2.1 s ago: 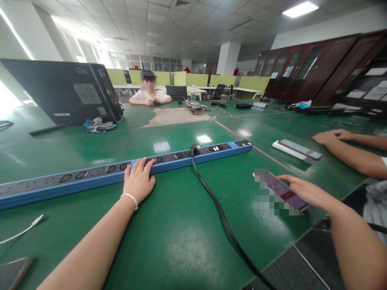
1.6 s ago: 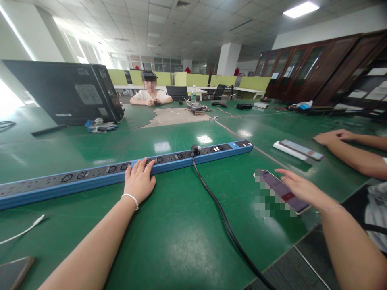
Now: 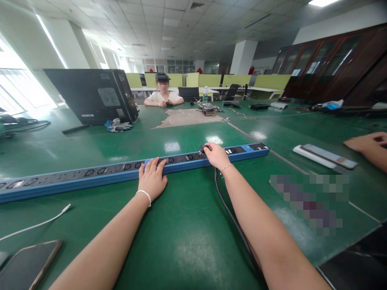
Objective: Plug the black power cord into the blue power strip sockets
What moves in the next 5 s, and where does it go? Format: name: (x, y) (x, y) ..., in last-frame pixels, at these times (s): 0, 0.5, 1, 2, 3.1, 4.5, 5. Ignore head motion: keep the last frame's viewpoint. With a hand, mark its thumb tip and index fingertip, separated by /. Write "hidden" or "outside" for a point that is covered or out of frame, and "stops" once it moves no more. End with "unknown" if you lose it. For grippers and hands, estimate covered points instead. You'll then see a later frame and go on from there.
black power plug with cord: (205, 149) (227, 148) (220, 149) (217, 151) (217, 151) (227, 139) (244, 146)
right hand: (206, 148)/(205, 146) (228, 146)/(226, 145) (220, 149)/(219, 146) (218, 152)/(218, 151) (216, 151)/(215, 149) (226, 140)/(223, 136) (244, 145)/(244, 144)

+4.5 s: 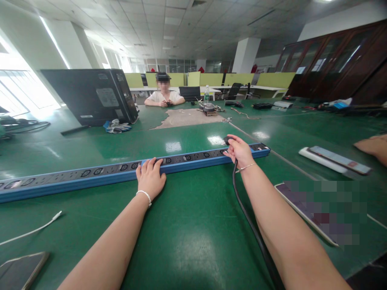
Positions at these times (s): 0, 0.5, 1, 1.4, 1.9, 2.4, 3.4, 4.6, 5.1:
black power plug with cord: (229, 141) (247, 149) (241, 146) (241, 147) (242, 148) (243, 148) (243, 148) (258, 132) (251, 146)
right hand: (227, 142)/(224, 138) (247, 147)/(246, 146) (240, 146)/(240, 144) (239, 147)/(239, 144) (241, 148)/(240, 146) (240, 149)/(242, 146) (241, 148)/(244, 150) (258, 135)/(258, 131) (252, 144)/(252, 142)

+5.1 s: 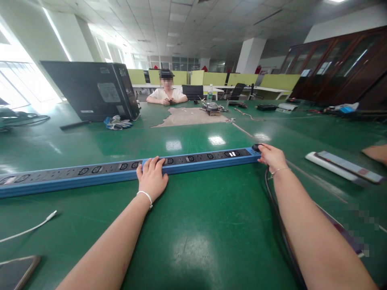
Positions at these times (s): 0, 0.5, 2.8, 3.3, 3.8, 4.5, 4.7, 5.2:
black power plug with cord: (257, 148) hidden (256, 144) (248, 148) (248, 148) (247, 149) stops
left hand: (164, 173)/(163, 160) (165, 173)/(164, 160) (168, 172)/(173, 164) (173, 177)/(175, 162) stops

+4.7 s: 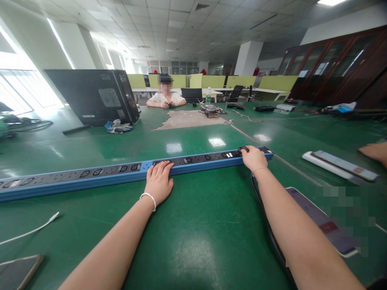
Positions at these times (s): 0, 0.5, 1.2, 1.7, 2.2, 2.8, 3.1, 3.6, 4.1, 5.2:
black power plug with cord: (243, 150) (245, 152) (244, 152) (244, 151) (246, 139) (219, 152) (219, 152) stops
right hand: (243, 151)/(244, 149) (244, 151)/(245, 151) (244, 152)/(246, 152) (244, 152)/(244, 152) (249, 139)/(248, 139) (220, 152)/(220, 150) (219, 152)/(219, 150) (219, 152)/(219, 151) (219, 153)/(220, 151) (218, 155)/(220, 155)

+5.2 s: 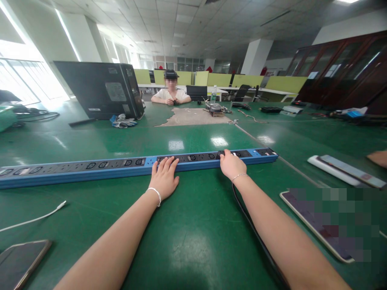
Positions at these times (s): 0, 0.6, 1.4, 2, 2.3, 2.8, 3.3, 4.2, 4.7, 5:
black power plug with cord: (221, 153) (221, 153) (222, 154) (221, 153) (222, 153) (222, 153) (222, 153) (209, 150) (188, 153) (186, 153)
right hand: (223, 154)/(224, 154) (222, 155)/(223, 157) (222, 156)/(224, 152) (222, 156)/(224, 153) (222, 155)/(224, 153) (222, 155)/(223, 155) (222, 155)/(223, 155) (211, 150)/(207, 147) (188, 153)/(186, 149) (184, 152)/(184, 149)

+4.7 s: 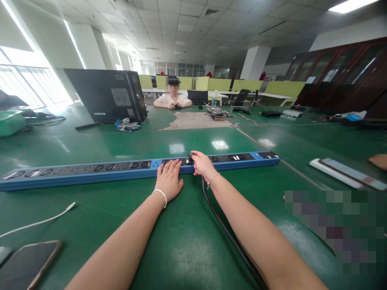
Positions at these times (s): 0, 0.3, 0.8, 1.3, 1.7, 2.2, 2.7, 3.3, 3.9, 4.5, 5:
black power plug with cord: (192, 156) (190, 156) (190, 159) (191, 160) (190, 161) (189, 160) stops
right hand: (192, 156)/(190, 152) (188, 155)/(188, 152) (187, 157)/(190, 154) (188, 159)/(187, 164) (187, 160)/(187, 164) (187, 158)/(189, 152) (185, 160)/(186, 155) (194, 162)/(192, 162) (203, 171)/(199, 159) stops

